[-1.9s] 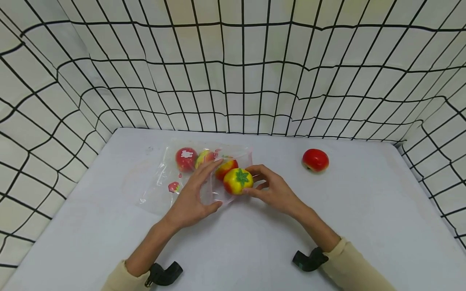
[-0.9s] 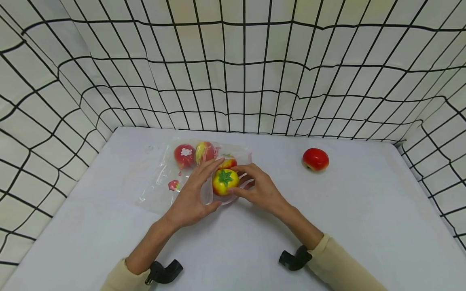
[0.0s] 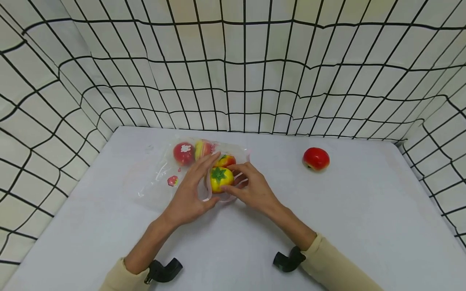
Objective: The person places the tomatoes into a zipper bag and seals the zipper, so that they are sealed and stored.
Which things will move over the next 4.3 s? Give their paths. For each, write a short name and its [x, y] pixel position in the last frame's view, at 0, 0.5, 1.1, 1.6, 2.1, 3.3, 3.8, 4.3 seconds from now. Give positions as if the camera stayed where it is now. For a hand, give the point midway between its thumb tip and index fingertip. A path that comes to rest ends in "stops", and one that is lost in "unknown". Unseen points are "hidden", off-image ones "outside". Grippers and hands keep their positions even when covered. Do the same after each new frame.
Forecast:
yellow-red tomato with green stem: [221, 179] [220, 180] [215, 179] [212, 180] stops
right hand: [216, 180] [216, 180] [213, 180] [208, 180] [207, 181] [235, 172] [257, 165] [277, 159]

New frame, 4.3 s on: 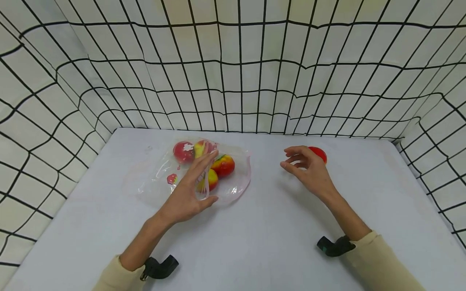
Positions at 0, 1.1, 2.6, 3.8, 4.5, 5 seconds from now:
red tomato: [316, 156] [312, 157] [312, 157] [294, 157] [284, 159] [277, 162]
right hand: [275, 158] [302, 150] [304, 155] [289, 155] [279, 160] [274, 162]

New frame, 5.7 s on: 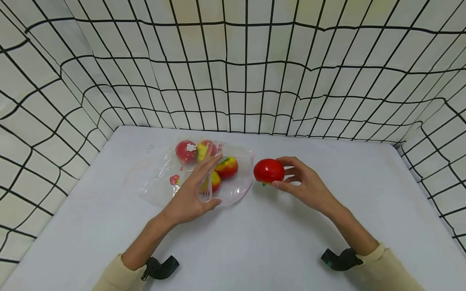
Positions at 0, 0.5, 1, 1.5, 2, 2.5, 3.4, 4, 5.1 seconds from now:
yellow-red tomato with green stem: [210, 182] [210, 182] [210, 182] [210, 182] [210, 182] [210, 182] [197, 178] [194, 173] [193, 171]
red tomato: [269, 171] [260, 173] [250, 175] [243, 177] [237, 180] [231, 189] [226, 187] [221, 183] [230, 187]
left hand: [213, 180] [213, 181] [213, 180] [214, 181] [215, 181] [215, 182] [216, 183] [218, 182] [215, 190]
right hand: [266, 172] [257, 174] [247, 176] [241, 178] [236, 179] [232, 183] [225, 185] [221, 185] [232, 186]

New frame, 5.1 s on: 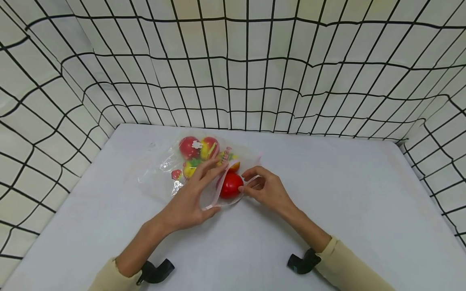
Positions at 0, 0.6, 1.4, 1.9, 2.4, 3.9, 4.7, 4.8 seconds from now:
clear plastic zipper bag: [199, 169] [199, 172] [200, 171] [201, 170] [211, 164] [217, 160] stops
yellow-red tomato with green stem: [194, 169] [196, 170] [196, 170] [197, 169] [205, 162] [211, 162] stops
red tomato: [231, 185] [230, 188] [230, 188] [231, 186] [234, 182] [228, 170] stops
left hand: [216, 188] [208, 203] [207, 212] [204, 209] [199, 197] [183, 171] [189, 171] [189, 172]
right hand: [233, 184] [243, 176] [254, 160] [253, 162] [260, 163] [268, 166] [239, 167] [234, 168]

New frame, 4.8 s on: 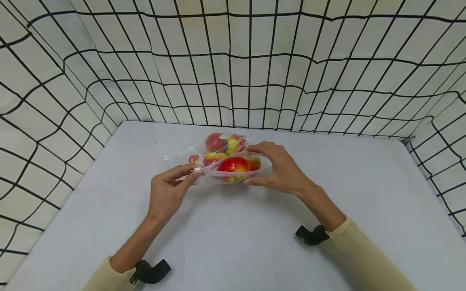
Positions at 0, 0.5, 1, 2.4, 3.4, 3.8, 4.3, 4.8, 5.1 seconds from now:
left hand: [191, 170] [191, 170] [193, 171] [192, 170] [201, 174] [203, 175] [205, 175] [203, 172] [201, 171]
right hand: [237, 166] [228, 168] [230, 168] [230, 164] [212, 173] [209, 177] [211, 176] [216, 173] [220, 173]

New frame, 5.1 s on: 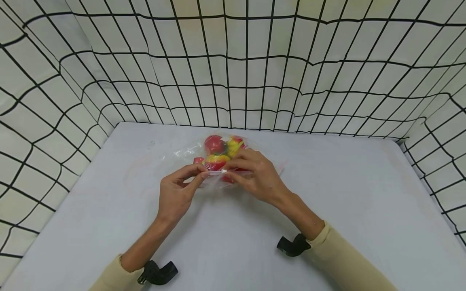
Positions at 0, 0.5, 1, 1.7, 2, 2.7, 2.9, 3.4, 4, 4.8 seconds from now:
left hand: [198, 172] [199, 170] [198, 171] [196, 171] [196, 171] [197, 171] [200, 169] [217, 174] [216, 176] [214, 175]
right hand: [218, 173] [222, 171] [224, 171] [226, 170] [228, 170] [232, 168] [233, 167] [232, 170] [228, 172] [233, 171]

